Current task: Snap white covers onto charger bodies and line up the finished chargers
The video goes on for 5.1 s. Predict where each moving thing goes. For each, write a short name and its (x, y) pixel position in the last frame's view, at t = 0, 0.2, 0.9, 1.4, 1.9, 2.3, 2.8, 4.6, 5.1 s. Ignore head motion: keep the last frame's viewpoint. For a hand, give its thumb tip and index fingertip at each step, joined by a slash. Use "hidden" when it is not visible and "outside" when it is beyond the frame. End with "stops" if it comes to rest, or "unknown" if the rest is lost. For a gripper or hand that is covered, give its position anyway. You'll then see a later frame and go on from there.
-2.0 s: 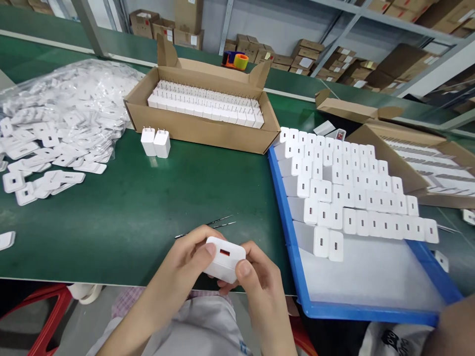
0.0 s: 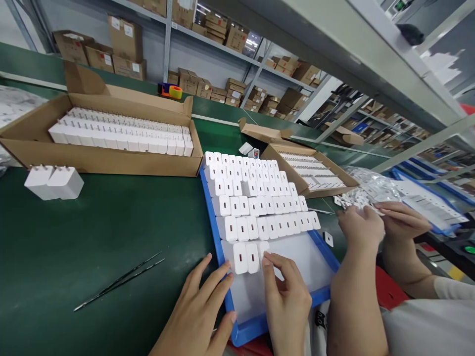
white charger body: (66, 183) (66, 183) (66, 183) (57, 168) hidden outside outside outside (119, 347)
white slotted cover: hidden hidden hidden hidden hidden outside (84, 295) hidden hidden
left hand: (225, 306)/(234, 277) (225, 303)/(235, 278) (195, 293)/(211, 273) outside unknown
right hand: (267, 259)/(261, 256) (269, 261)/(259, 254) (271, 262)/(266, 252) (44, 176)/(37, 147) outside outside outside unknown

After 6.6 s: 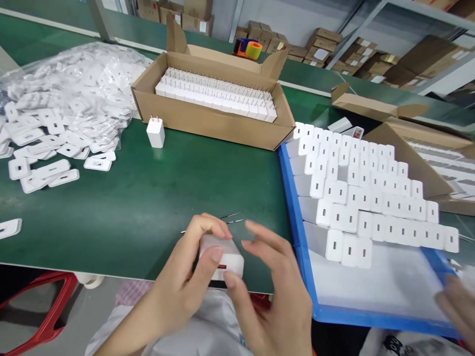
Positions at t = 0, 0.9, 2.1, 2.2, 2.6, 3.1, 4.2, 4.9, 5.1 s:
white charger body: (220, 257) (245, 302) (386, 260) stops
white charger body: (156, 133) (156, 133) (156, 133) (156, 133) (156, 133) (156, 133) (91, 218) (191, 249) (205, 253)
white slotted cover: (224, 266) (242, 304) (386, 260) stops
white slotted cover: hidden hidden hidden hidden hidden hidden (91, 157) (146, 207) (179, 238)
white charger with cover: hidden hidden (436, 285) (431, 283) (418, 275) (399, 260) stops
left hand: (218, 240)/(225, 241) (259, 271)/(254, 260) (242, 258)/(246, 254) (243, 258)/(247, 255) (251, 250)/(253, 258) (183, 217)/(204, 241) outside (154, 262)/(160, 246) (194, 267)/(194, 249)
right hand: (233, 269)/(233, 250) (387, 304)/(330, 288) (432, 290)/(428, 289) (422, 287)/(417, 285) (407, 276)/(393, 267) (236, 225)/(227, 213) (95, 161)/(92, 161) unknown

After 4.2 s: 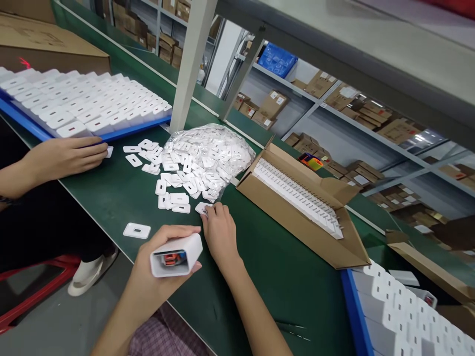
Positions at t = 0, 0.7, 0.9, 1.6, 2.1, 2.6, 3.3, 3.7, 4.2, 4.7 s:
white charger body: (175, 257) (254, 355) outside outside outside outside outside outside outside outside
white slotted cover: (203, 209) (273, 306) outside outside outside outside outside outside outside outside
left hand: (199, 252)/(192, 236) outside outside outside outside outside outside outside outside outside

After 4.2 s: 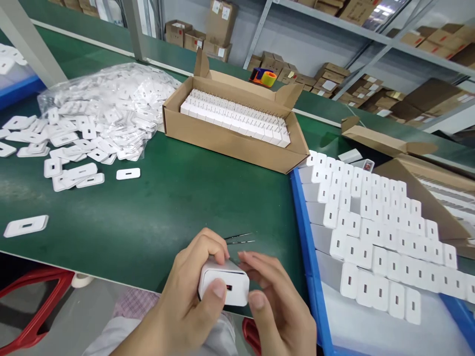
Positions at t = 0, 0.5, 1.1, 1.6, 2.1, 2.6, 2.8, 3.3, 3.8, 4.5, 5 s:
white charger body: (223, 282) (229, 286) (234, 277) (249, 278) (254, 301) (267, 311) (271, 316) (264, 280) (261, 284) (247, 274) (246, 277)
white slotted cover: (226, 288) (231, 290) (238, 289) (248, 300) hidden hidden hidden (268, 304) (263, 303) (247, 265) (246, 271)
left hand: (226, 270)/(225, 271) (225, 267)/(228, 278) (232, 264)/(233, 264) (243, 295)/(236, 252) (246, 331)/(234, 257) (252, 343)/(239, 262) (259, 345)/(243, 265) (270, 305)/(250, 255) (265, 300)/(247, 252) (249, 259)/(233, 275) (246, 261)/(227, 278)
right hand: (245, 289)/(236, 260) (241, 269)/(223, 266) (250, 275)/(239, 257) (262, 295)/(262, 281) (263, 343)/(272, 263) outside/(272, 265) (278, 355)/(275, 274) (275, 298)/(257, 258) (289, 306)/(265, 255) (269, 258)/(255, 292) (263, 285)/(252, 259)

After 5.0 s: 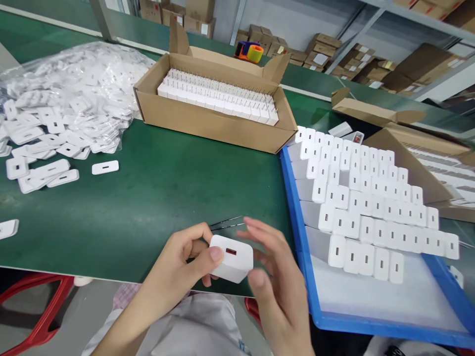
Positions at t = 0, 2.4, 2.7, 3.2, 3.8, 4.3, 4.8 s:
white charger body: (231, 258) (247, 329) (246, 321) (231, 331) (232, 308) (230, 298) (218, 299)
white slotted cover: (231, 252) (247, 328) (249, 308) (237, 331) (240, 310) (239, 300) (237, 294)
left hand: (228, 242)/(213, 261) (247, 326)/(272, 306) (251, 290)/(256, 323) (247, 319)/(251, 325) outside/(244, 297) (222, 309)/(229, 287) (215, 312)/(210, 287)
right hand: (247, 263)/(237, 239) (262, 329)/outside (255, 321)/(251, 343) outside/(249, 332) (250, 307)/(244, 301) (228, 302)/(229, 275) (230, 301)/(220, 293)

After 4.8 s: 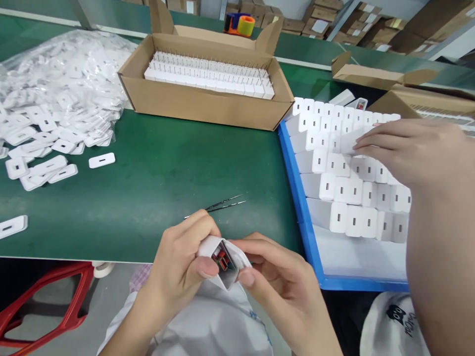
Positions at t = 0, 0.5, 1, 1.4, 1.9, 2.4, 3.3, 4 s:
white charger body: (220, 262) (214, 274) (212, 281) (211, 278) (239, 253) (252, 270) (238, 267) (249, 276)
white slotted cover: (239, 257) (248, 240) (244, 261) (244, 258) (284, 242) (279, 258) (249, 264) (250, 281)
left hand: (214, 266)/(214, 257) (179, 294)/(220, 265) (193, 317)/(219, 276) (201, 315)/(220, 271) (250, 264)/(249, 250) (265, 281)/(266, 265) (266, 283)/(257, 265) (245, 267)/(262, 257)
right hand: (232, 264)/(223, 259) (230, 265)/(222, 252) (225, 285)/(216, 256) (228, 280)/(218, 256) (282, 249)/(283, 238) (278, 261)/(277, 257) (264, 279)/(248, 260) (270, 268)/(247, 248)

